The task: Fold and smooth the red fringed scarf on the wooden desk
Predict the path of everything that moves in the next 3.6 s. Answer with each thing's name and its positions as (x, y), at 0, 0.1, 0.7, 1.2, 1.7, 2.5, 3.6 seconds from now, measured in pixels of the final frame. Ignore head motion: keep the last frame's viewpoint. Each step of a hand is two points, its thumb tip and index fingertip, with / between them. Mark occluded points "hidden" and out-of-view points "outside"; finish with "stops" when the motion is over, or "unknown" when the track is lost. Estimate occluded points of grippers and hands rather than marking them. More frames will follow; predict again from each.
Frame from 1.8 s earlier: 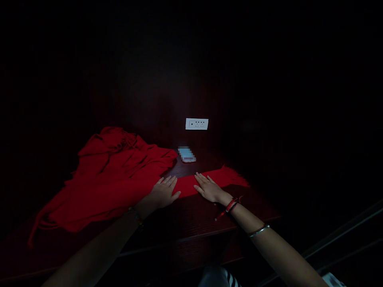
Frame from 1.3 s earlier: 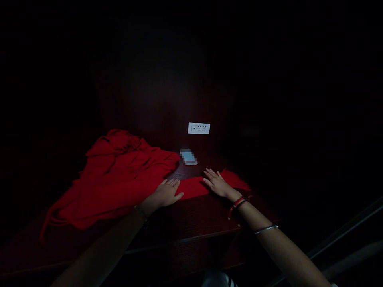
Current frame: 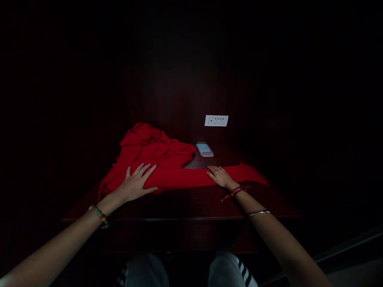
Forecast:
left hand: (156, 186)/(155, 165) (155, 185)/(155, 165) (106, 167)/(114, 151) (120, 163)/(125, 154) (188, 177)/(188, 170) (198, 173)/(201, 166) unknown

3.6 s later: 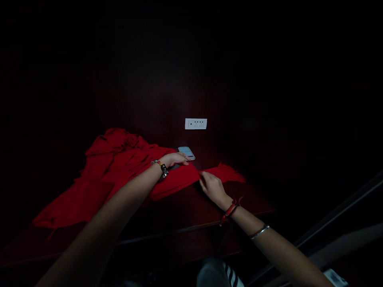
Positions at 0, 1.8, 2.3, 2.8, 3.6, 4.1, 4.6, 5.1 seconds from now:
right hand: (202, 179)/(199, 176) (231, 176)/(224, 171) (233, 175)/(227, 172) (229, 176)/(223, 173) (216, 180)/(212, 178) (214, 183)/(209, 179) (205, 190)/(198, 187) (203, 190)/(197, 188)

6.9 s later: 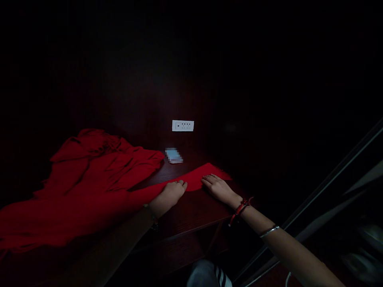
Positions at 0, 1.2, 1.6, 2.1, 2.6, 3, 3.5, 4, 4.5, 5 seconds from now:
left hand: (178, 190)/(186, 185) (194, 184)/(196, 182) (194, 188)/(195, 186) (197, 194)/(194, 181) (183, 198)/(190, 190) (178, 193)/(183, 184) (178, 198)/(181, 186) (169, 194)/(184, 187) (161, 188)/(178, 179) (165, 199)/(175, 194)
right hand: (207, 186)/(201, 180) (205, 183)/(204, 180) (205, 184)/(202, 179) (202, 186)/(200, 181) (206, 186)/(201, 183) (196, 196)/(189, 187) (210, 189)/(204, 179) (204, 187)/(198, 183) (200, 186)/(198, 180) (204, 185)/(198, 181)

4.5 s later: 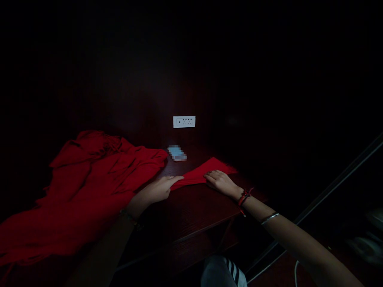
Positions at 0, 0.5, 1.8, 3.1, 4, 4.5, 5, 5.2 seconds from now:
red fringed scarf: (147, 193) (149, 194) (148, 201) (153, 189) (158, 192) (153, 202) (151, 199) (151, 199)
left hand: (168, 187)/(184, 178) (172, 199)/(183, 193) (174, 186)/(171, 186) unknown
right hand: (207, 182)/(204, 177) (211, 182)/(204, 178) (192, 197)/(187, 195) (199, 172)/(193, 163) (229, 167)/(222, 159) (190, 190)/(181, 185) (189, 195)/(181, 187) (189, 194)/(181, 186)

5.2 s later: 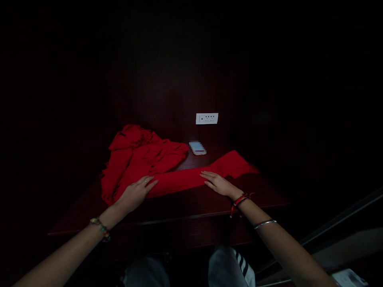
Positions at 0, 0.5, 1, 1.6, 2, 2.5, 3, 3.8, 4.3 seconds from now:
left hand: (142, 189)/(157, 180) (149, 189)/(158, 178) (146, 191)/(158, 182) (139, 195)/(158, 187) (148, 200)/(163, 189) (176, 185)/(179, 176) stops
right hand: (205, 183)/(198, 175) (204, 183)/(198, 176) (204, 183)/(198, 176) (204, 183)/(199, 176) (205, 183)/(199, 176) (204, 183)/(199, 176) (194, 190)/(188, 181) (188, 184)/(186, 173) (204, 181)/(204, 171)

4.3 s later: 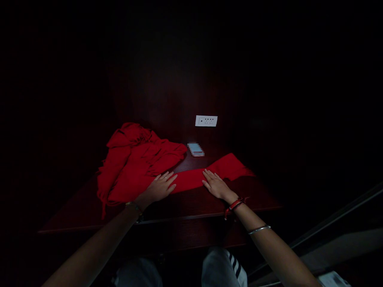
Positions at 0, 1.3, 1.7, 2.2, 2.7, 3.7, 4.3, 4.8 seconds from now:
right hand: (202, 182)/(202, 172) (228, 164)/(229, 158) (231, 163)/(234, 158) (206, 182)/(202, 171) (209, 184)/(204, 175) (201, 184)/(200, 174) (194, 181)/(193, 171) (226, 162)/(228, 156)

